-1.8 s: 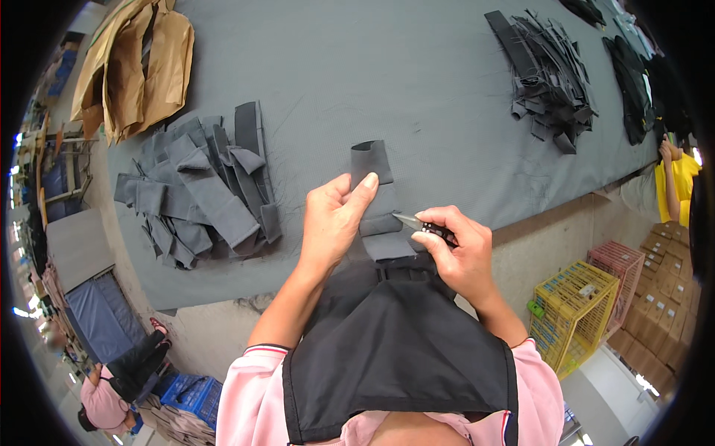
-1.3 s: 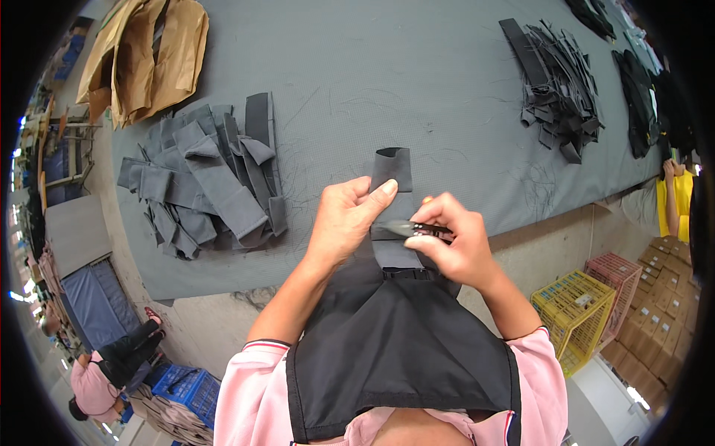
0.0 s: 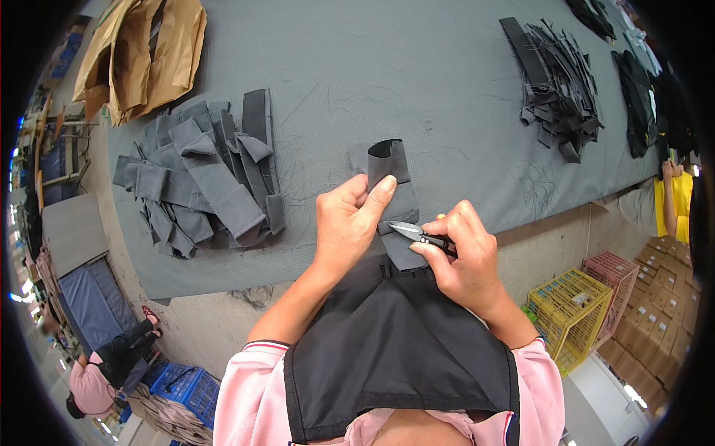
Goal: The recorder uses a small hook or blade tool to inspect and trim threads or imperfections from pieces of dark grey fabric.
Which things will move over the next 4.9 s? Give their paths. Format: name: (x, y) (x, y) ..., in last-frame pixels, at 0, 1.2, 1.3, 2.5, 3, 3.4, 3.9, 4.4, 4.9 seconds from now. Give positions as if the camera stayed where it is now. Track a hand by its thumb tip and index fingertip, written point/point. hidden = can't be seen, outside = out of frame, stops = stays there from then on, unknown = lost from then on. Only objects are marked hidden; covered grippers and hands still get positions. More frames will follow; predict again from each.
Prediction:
black thread snips with orange cord: (425, 236) (435, 240) (433, 224) (503, 111) (473, 138) (430, 177) (425, 170) (412, 196) (429, 181)
dark grey fabric strip: (393, 203) (396, 209) (367, 189) (142, 206) stops
dark grey fabric strip: hidden hidden hidden (454, 94) (440, 116) (375, 156) (383, 179) (381, 184) (392, 203)
left hand: (389, 180)/(359, 213) (387, 180)/(360, 212) (348, 160)/(344, 183) (124, 173)/(116, 166) (428, 149)/(412, 120) (395, 181)/(367, 125) (395, 211)/(372, 144) (386, 233)/(358, 171) (369, 205)/(376, 191)
right hand: (416, 241)/(433, 232) (421, 244)/(435, 231) (421, 232)/(423, 209) (493, 106)/(506, 75) (459, 154)/(476, 105) (397, 193)/(403, 174) (386, 196)/(394, 170) (388, 207)/(396, 181) (420, 203)/(404, 180)

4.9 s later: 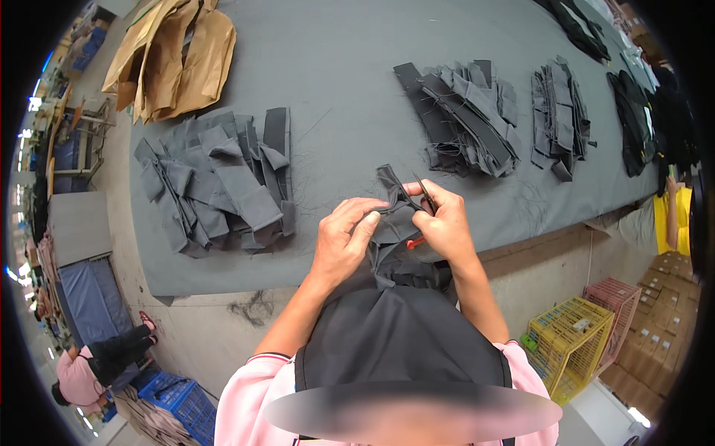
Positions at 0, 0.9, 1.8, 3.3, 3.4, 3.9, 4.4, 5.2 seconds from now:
black thread snips with orange cord: (428, 197) (405, 230) (402, 231) (384, 250) (382, 250) (378, 253) (374, 256) (374, 260)
dark grey fabric strip: (394, 217) (371, 239) (376, 242) (359, 265) (358, 266) (353, 270) stops
left hand: (374, 216)/(380, 205) (363, 190)/(360, 221) (370, 193)/(364, 223) (376, 212)/(383, 235) (376, 212)/(383, 235) (379, 219)/(377, 244) (384, 218)/(384, 243) (385, 226)/(395, 243)
right hand: (420, 217)/(406, 196) (406, 238)/(400, 207) (408, 239)/(405, 213) (412, 248)/(416, 247) (409, 249)/(413, 248) (397, 256)/(405, 254) (400, 256)/(403, 253) (401, 260)/(409, 256)

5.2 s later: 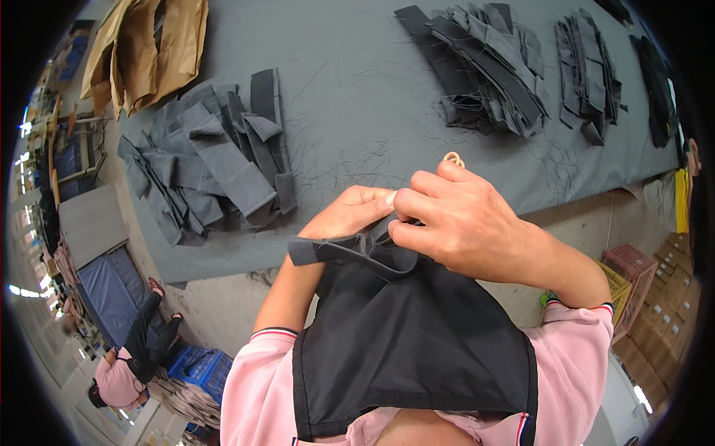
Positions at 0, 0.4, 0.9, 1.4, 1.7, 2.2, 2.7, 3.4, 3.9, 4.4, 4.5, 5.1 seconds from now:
black thread snips with orange cord: (385, 238) (385, 240) (393, 233) (449, 221) (454, 208) (436, 202) (421, 195) (419, 197) (405, 180) (410, 219) (404, 217) (419, 188)
dark grey fabric strip: (363, 248) (364, 248) (365, 245) (385, 215) (415, 156) (390, 146) (394, 145) (398, 150) (357, 140) (360, 150) (360, 151) (360, 143)
left hand: (397, 194)/(410, 211) (400, 196)/(413, 213) (395, 198)/(408, 218) (393, 190)/(398, 190) (386, 199)/(384, 152) (380, 198)/(358, 147) (379, 200)/(358, 144) (380, 203)/(364, 150) (341, 150)/(366, 135) (333, 139)/(373, 131) (334, 141)/(374, 133) (345, 150)/(377, 137)
right hand: (416, 238)/(425, 234) (413, 234)/(401, 231) (423, 230)/(424, 228) (431, 219)/(428, 192) (442, 190)/(431, 181) (433, 209)/(439, 190) (422, 207)/(430, 189) (429, 206)/(434, 189) (385, 188)/(398, 159) (406, 225)/(414, 205) (405, 225)/(412, 207) (412, 197)/(419, 178)

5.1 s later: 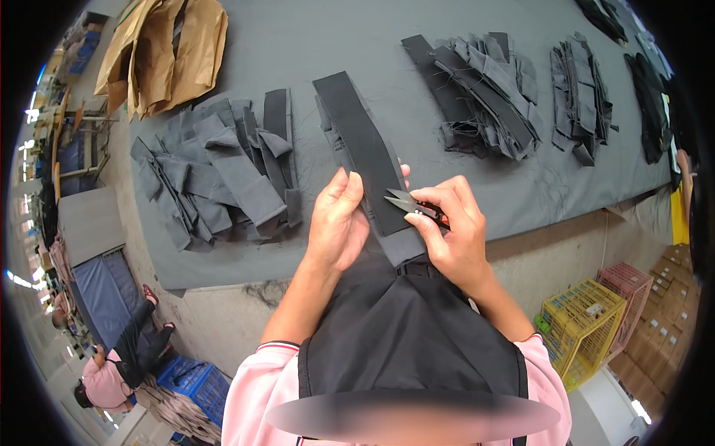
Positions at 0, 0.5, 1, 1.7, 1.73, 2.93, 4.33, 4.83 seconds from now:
black thread snips with orange cord: (419, 207) (413, 212) (435, 212) (412, 216) (406, 216) (390, 223) (447, 196) (451, 205)
dark grey fabric strip: (368, 165) (376, 175) (377, 174) (385, 187) (383, 188) (390, 194) (395, 204) (394, 204)
left hand: (354, 170)/(383, 160) (359, 178)/(385, 166) (354, 176)/(381, 166) (380, 190)/(414, 180) (383, 192)/(416, 181) (391, 196)/(423, 189) (407, 201)/(400, 177) (405, 202)/(400, 181)
right hand: (412, 216)/(420, 198) (409, 217)/(415, 204) (424, 217)/(431, 199) (402, 220)/(408, 205) (403, 220)/(407, 205) (395, 231)/(401, 215) (442, 203)/(449, 182) (440, 207)/(446, 189)

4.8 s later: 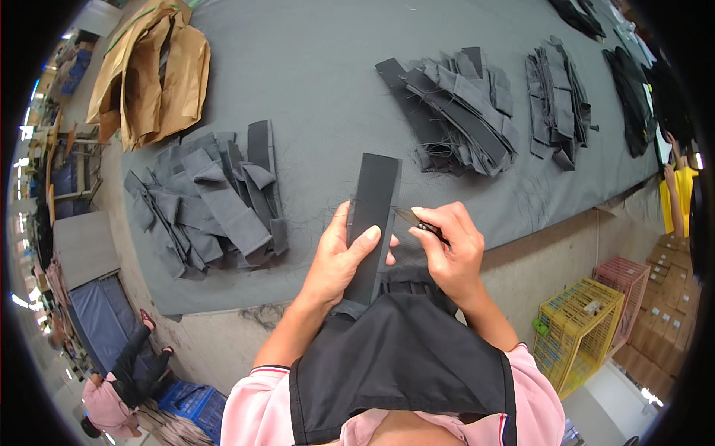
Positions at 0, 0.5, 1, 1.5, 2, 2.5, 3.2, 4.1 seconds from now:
black thread snips with orange cord: (425, 225) (397, 217) (432, 207) (437, 203) (434, 208) (438, 202) (412, 216) (411, 221)
dark grey fabric strip: (370, 229) (373, 235) (371, 231) (381, 238) (366, 202) (378, 201) (369, 230) (369, 235)
left hand: (379, 227)/(375, 205) (383, 232)/(380, 208) (387, 232)/(371, 192) (382, 204)/(391, 181) (379, 215)/(375, 181) (395, 219)/(388, 180) (387, 218)/(382, 198) (387, 226)/(381, 198)
right hand: (415, 228)/(419, 210) (396, 226)/(402, 213) (410, 210)/(423, 181) (417, 205)/(428, 184) (425, 213)/(436, 196) (414, 195)/(424, 185) (406, 221)/(413, 204) (405, 225)/(408, 211)

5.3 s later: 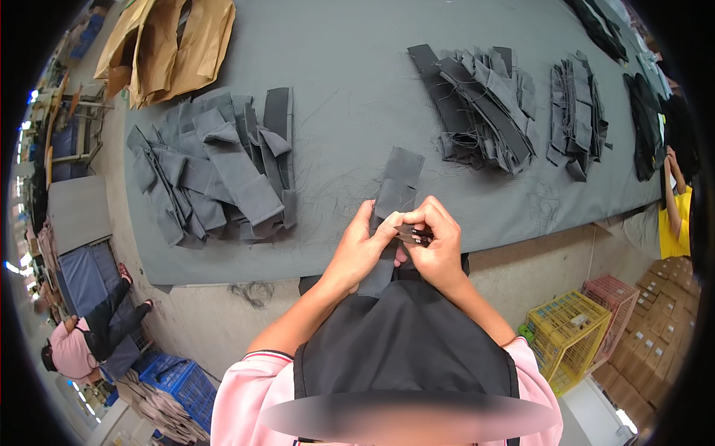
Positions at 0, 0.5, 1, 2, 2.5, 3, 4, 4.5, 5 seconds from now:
black thread snips with orange cord: (416, 234) (423, 210) (428, 224) (430, 221) (424, 246) (420, 243) (421, 245) (391, 245) (390, 252)
dark grey fabric strip: (390, 217) (391, 216) (393, 208) (388, 204) (359, 172) (352, 167) (356, 167) (364, 164) (387, 177)
left hand: (399, 215)/(386, 200) (400, 220)/(397, 212) (399, 216)/(390, 197) (388, 202)/(389, 191) (352, 154)/(362, 152) (343, 147)/(349, 145) (342, 146)/(356, 145) (355, 146)/(362, 142) (386, 162)/(391, 161)
right hand: (405, 232)/(405, 219) (415, 212)/(421, 195) (423, 227)/(426, 217) (428, 224)/(433, 214) (419, 249)/(424, 238) (410, 248)/(419, 234) (412, 248)/(421, 236) (397, 251)/(399, 236) (400, 256)/(400, 241)

